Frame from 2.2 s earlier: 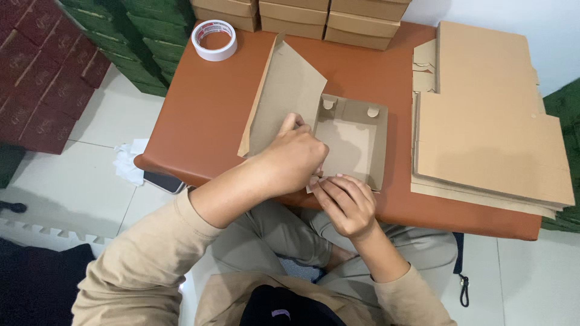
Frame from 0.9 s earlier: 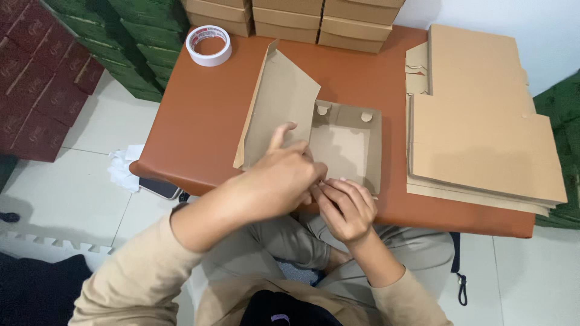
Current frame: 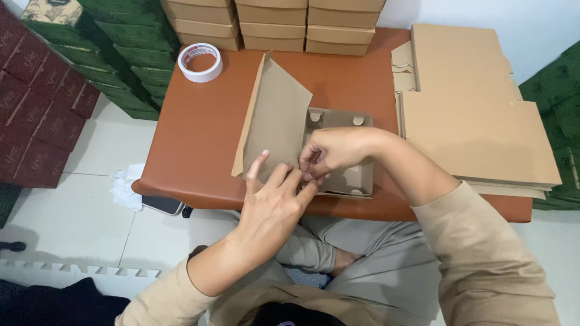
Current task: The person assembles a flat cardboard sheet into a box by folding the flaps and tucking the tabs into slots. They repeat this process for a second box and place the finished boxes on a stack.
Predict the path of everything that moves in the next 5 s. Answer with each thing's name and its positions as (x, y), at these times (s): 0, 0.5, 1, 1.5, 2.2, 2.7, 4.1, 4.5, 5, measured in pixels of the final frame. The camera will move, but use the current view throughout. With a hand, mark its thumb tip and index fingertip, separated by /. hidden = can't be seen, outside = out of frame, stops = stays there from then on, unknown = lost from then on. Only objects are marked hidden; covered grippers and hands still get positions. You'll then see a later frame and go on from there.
left hand: (306, 192)/(309, 189) (305, 189)/(305, 189) (307, 185)/(305, 186) (234, 160)/(248, 151) (285, 199)/(279, 207) (273, 224)/(265, 221) (255, 200)/(256, 205) (269, 196)/(267, 197) (270, 194)/(267, 193)
right hand: (309, 176)/(305, 182) (307, 173)/(310, 179) (325, 183)/(320, 178) (338, 196)/(331, 190) (296, 215)/(289, 203) (284, 207)/(283, 208) (287, 202)/(279, 204) (276, 205)/(276, 207) (276, 201)/(278, 208)

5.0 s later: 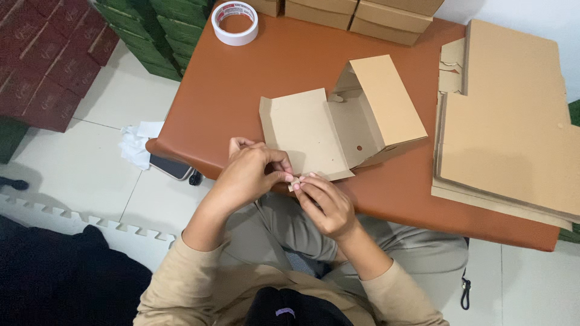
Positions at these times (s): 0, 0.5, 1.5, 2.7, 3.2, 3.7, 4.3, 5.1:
brown cardboard box with hinged lid: (341, 125) (341, 122) (341, 124) (342, 122) (289, 123) (297, 120) (300, 116) (302, 116)
left hand: (289, 179)/(286, 177) (291, 179)/(287, 177) (291, 177)/(284, 176) (293, 171)/(284, 172) (233, 204)/(262, 179) (289, 192)/(290, 196) (303, 194)/(303, 194) (308, 199)/(309, 202)
right hand: (295, 187)/(297, 195) (294, 185)/(295, 196) (295, 190)/(295, 184) (298, 182)/(294, 181) (354, 167)/(344, 171) (304, 206)/(299, 202) (316, 193)/(315, 192) (324, 191)/(319, 189)

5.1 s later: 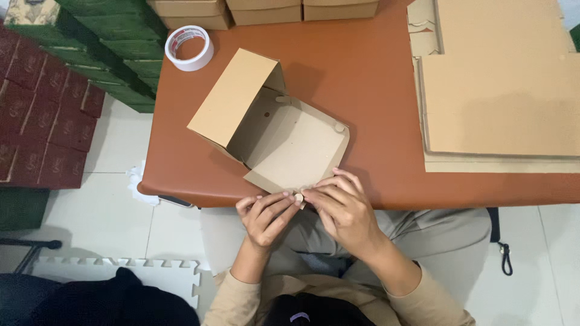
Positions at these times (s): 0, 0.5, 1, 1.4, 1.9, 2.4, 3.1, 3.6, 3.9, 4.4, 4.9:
brown cardboard box with hinged lid: (268, 125) (267, 127) (264, 131) (266, 130) (269, 128) (279, 127) (317, 111) (287, 125) (303, 122) (298, 99) (294, 109)
left hand: (296, 207)/(299, 208) (300, 205)/(296, 213) (305, 207)/(300, 220) (300, 207)/(294, 219) (291, 205)/(305, 199) (276, 206)/(291, 204) (244, 192)/(246, 186) (243, 158)/(192, 122) (289, 202)/(247, 169) (250, 178)/(189, 141) (251, 112)/(231, 77)
right hand: (308, 196)/(303, 195) (311, 198)/(306, 203) (310, 200)/(306, 199) (306, 200)/(302, 205) (306, 193)/(301, 202) (313, 221)/(317, 200) (390, 139)/(396, 110) (271, 167)/(287, 142) (283, 147)/(302, 147) (333, 164)/(322, 157) (362, 121)/(382, 102)

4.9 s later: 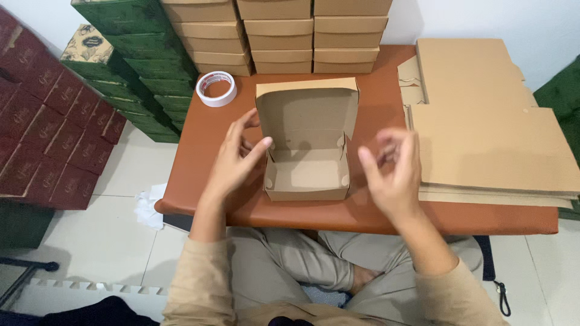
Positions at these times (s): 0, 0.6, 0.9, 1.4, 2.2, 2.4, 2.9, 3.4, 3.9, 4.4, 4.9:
brown cardboard box with hinged lid: (306, 140) (308, 164) (308, 165) (312, 167) (312, 169) (310, 168) (309, 168) (309, 170) (344, 130) outside outside
left hand: (271, 140)/(254, 112) (261, 153)/(274, 139) (261, 165)/(276, 142) (270, 196)/(277, 176) (285, 203)/(276, 191) (281, 179)/(279, 176) (283, 185)/(271, 134) (280, 187)/(277, 140) (240, 169)/(258, 132) (269, 165)/(285, 148) (274, 161)/(285, 146)
right hand: (365, 151)/(381, 136) (360, 147)/(341, 137) (366, 164)/(343, 140) (348, 205)/(340, 177) (336, 202)/(345, 186) (337, 191)/(345, 181) (335, 176)/(348, 136) (330, 204)/(345, 166) (384, 158)/(389, 129) outside outside

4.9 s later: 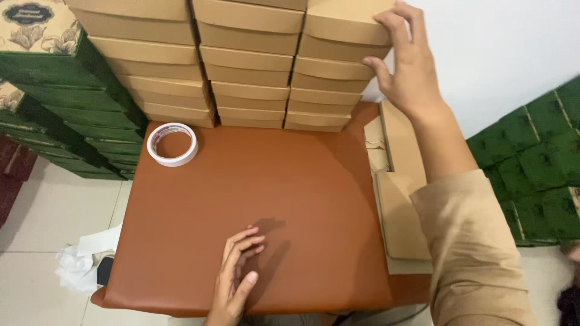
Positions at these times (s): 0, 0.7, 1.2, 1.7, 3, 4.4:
flat die-cut cardboard sheet: (403, 186) (403, 186) (430, 183) (429, 186) (513, 169) (241, 241)
left hand: (253, 271)/(262, 239) (279, 274)/(285, 266) (270, 264)/(275, 259) (264, 265)/(271, 258) (270, 272)/(274, 261) (265, 285)/(258, 280)
right hand: (368, 59)/(378, 19) (382, 219)/(410, 202) (383, 220)/(406, 203) (376, 233)/(408, 208) outside (304, 264)/(309, 249)

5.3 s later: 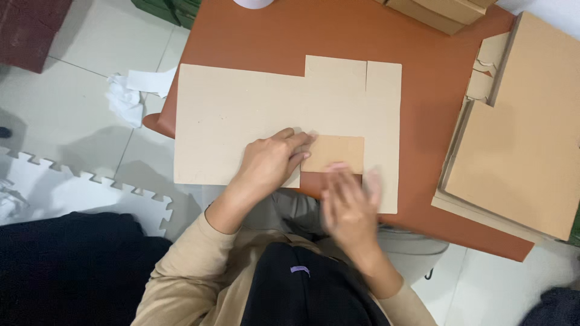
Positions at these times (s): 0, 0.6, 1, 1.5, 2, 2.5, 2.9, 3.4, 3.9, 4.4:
flat die-cut cardboard sheet: (292, 129) (292, 129) (296, 130) (341, 115) (361, 145) (367, 119) (363, 116) (365, 117) (368, 120) (391, 91)
left hand: (306, 154)/(309, 142) (308, 172)/(307, 155) (312, 197)/(327, 188) (181, 190)/(237, 165) (288, 232)/(297, 206) (308, 165)/(292, 161) (309, 159)/(311, 139) (287, 143)/(311, 142) (314, 171)/(310, 111) (326, 140)/(313, 87)
right hand: (326, 191)/(326, 173) (351, 216)/(374, 174) (350, 209)/(358, 183) (435, 135)/(421, 144) (367, 225)/(358, 191) (375, 179)/(397, 191) (370, 190)/(370, 173) (305, 187)/(305, 162) (378, 171)/(389, 148) (433, 166)/(426, 164)

